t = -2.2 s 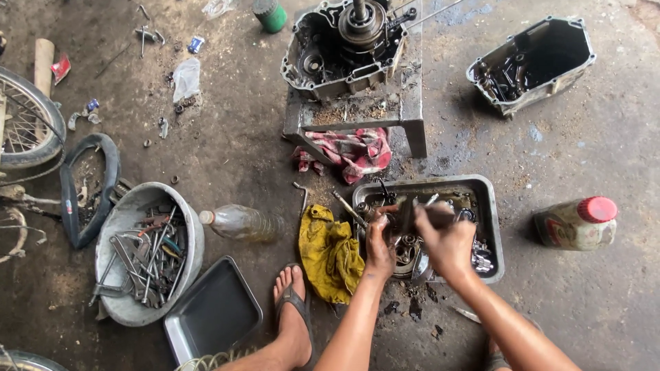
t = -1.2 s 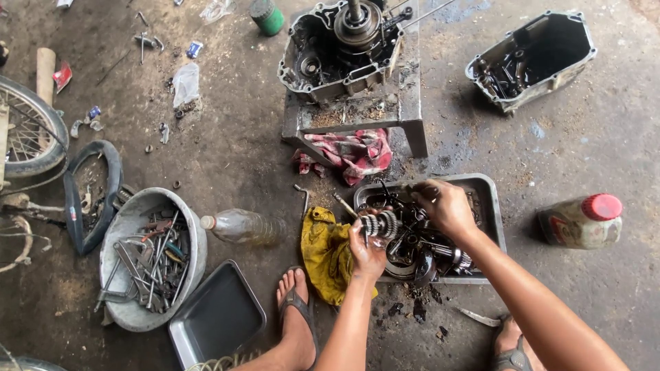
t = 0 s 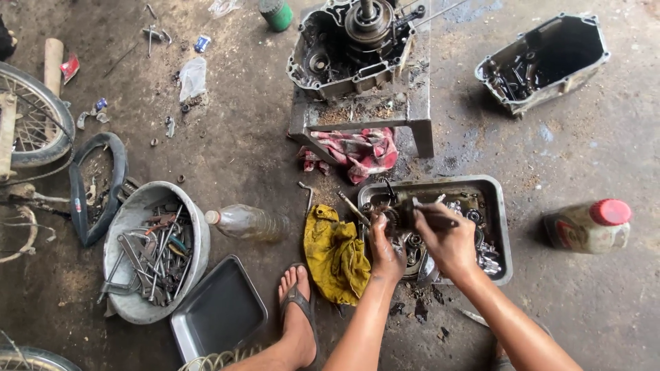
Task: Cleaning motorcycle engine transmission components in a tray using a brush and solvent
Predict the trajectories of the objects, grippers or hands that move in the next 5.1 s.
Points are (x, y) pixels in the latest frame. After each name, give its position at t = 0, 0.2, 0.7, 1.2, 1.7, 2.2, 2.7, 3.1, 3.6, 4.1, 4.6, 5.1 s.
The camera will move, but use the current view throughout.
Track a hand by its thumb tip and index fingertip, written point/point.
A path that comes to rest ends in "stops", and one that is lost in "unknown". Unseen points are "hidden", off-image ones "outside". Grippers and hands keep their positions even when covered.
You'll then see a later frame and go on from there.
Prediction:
dark-handled paintbrush: (429, 215) (430, 230) (438, 196) (421, 249) (451, 224) (420, 245) (429, 229) (433, 197) (425, 190) (434, 223) (438, 233) (457, 222)
transmission gear cluster shaft: (390, 220) (393, 219) (401, 230) (405, 211) (406, 220) (399, 221) (401, 221) (386, 221) (375, 221) (385, 221) (388, 218) (390, 216)
left hand: (385, 218)/(400, 218) (389, 212)/(399, 202) (401, 229)/(414, 192) (392, 210)/(401, 190) (393, 215)/(399, 215) (411, 204)/(398, 204) (390, 203)/(397, 205) (357, 214)/(392, 203) (349, 222)/(373, 208) (356, 221)/(381, 208) (361, 218)/(383, 205) (363, 215)/(385, 207)
right hand: (411, 215)/(412, 213) (417, 218)/(420, 218) (424, 198)/(429, 206) (420, 247)/(420, 246) (434, 221)/(437, 220) (417, 258)/(410, 248) (436, 240)/(431, 229) (426, 198)/(425, 190) (417, 194)/(416, 190) (425, 224)/(425, 222) (430, 233)/(429, 229) (444, 225)/(444, 219)

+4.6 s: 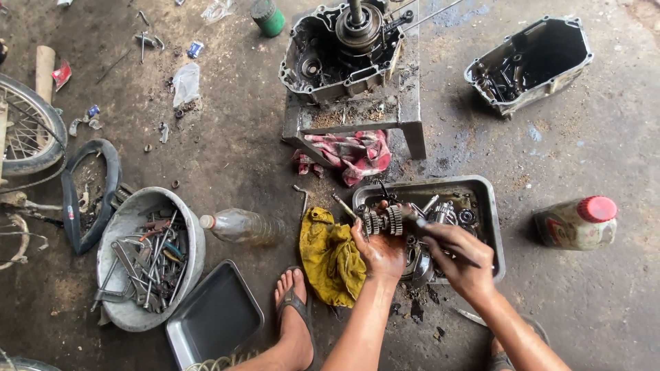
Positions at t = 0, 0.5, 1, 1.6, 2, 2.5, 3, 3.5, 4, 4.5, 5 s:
dark-handled paintbrush: (433, 236) (452, 225) (445, 226) (414, 201) (428, 212) (435, 209) (444, 213) (442, 219) (456, 216) (418, 197) (434, 195)
transmission gear cluster shaft: (385, 222) (386, 219) (388, 218) (383, 223) (379, 231) (387, 236) (387, 231) (385, 220) (386, 223) (383, 226) (380, 226)
left hand: (358, 221)/(379, 209) (359, 218)/(381, 211) (358, 216)/(382, 212) (358, 217)/(375, 207) (358, 227)/(378, 211) (364, 240)/(389, 219) (360, 228)/(384, 210) (361, 221)/(380, 212) (366, 221)/(385, 217) (359, 216)/(382, 212) (355, 218)/(375, 217)
right hand: (425, 235)/(424, 232) (439, 228)/(439, 222) (437, 229)/(435, 224) (413, 206)/(411, 205) (422, 207)/(426, 206) (430, 205)/(434, 207) (434, 210)/(434, 211) (429, 215)/(430, 215) (442, 214)/(443, 212) (413, 201)/(412, 196) (433, 197)/(430, 192)

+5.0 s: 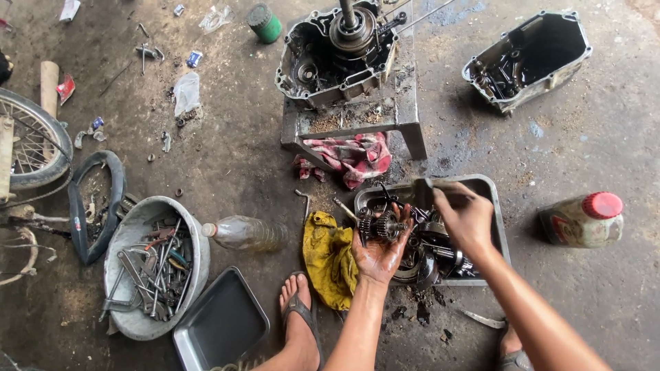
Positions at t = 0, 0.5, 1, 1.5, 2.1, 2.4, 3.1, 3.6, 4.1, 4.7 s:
dark-handled paintbrush: (435, 195) (422, 240) (422, 237) (430, 239) (424, 237) (438, 225) (422, 197) (415, 234) (420, 233) (434, 204)
transmission gear cluster shaft: (382, 227) (388, 225) (384, 224) (389, 224) (390, 228) (383, 226) (374, 224) (380, 227) (385, 227) (404, 245)
left hand: (356, 220)/(376, 218) (364, 226)/(383, 217) (357, 221)/(377, 214) (364, 221)/(383, 217) (372, 214)/(389, 216) (357, 218)/(379, 217) (348, 221)/(362, 211) (364, 222)/(377, 215) (366, 224)/(387, 226) (384, 223)/(409, 230)
right hand: (434, 196)/(431, 192) (416, 242)/(416, 238) (428, 256)/(421, 248) (435, 256)/(428, 252) (430, 251)/(423, 248) (445, 231)/(438, 227) (412, 196)/(414, 196) (412, 229)/(414, 228) (414, 224)/(415, 230) (423, 201)/(429, 209)

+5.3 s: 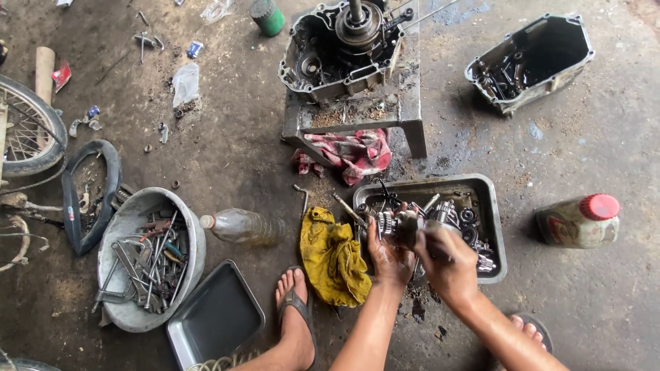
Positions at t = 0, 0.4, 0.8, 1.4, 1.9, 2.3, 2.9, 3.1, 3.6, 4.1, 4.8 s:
dark-handled paintbrush: (423, 236) (456, 219) (426, 195) (439, 212) (426, 232) (422, 241) (419, 226) (417, 239) (423, 229) (481, 232) (506, 227)
transmission gear cluster shaft: (393, 224) (391, 223) (378, 218) (380, 214) (392, 218) (389, 216) (387, 222) (387, 219) (377, 221) (354, 214) (370, 190)
left hand: (377, 219)/(398, 215) (368, 225)/(389, 221) (353, 219)/(368, 214) (363, 227)/(380, 214) (375, 225)/(392, 216) (361, 219)/(398, 221) (368, 231)/(398, 229) (366, 219)/(396, 217) (356, 217)/(378, 214) (348, 203)/(357, 201) (394, 208)/(380, 178)
right hand: (420, 234)/(421, 233) (443, 211)/(447, 218) (420, 198)/(419, 192) (428, 217)/(429, 213) (421, 237)/(422, 231) (414, 242)/(415, 238) (411, 234)/(411, 228) (411, 246)/(411, 240) (418, 231)/(420, 229) (475, 228)/(478, 226) (502, 222)/(506, 222)

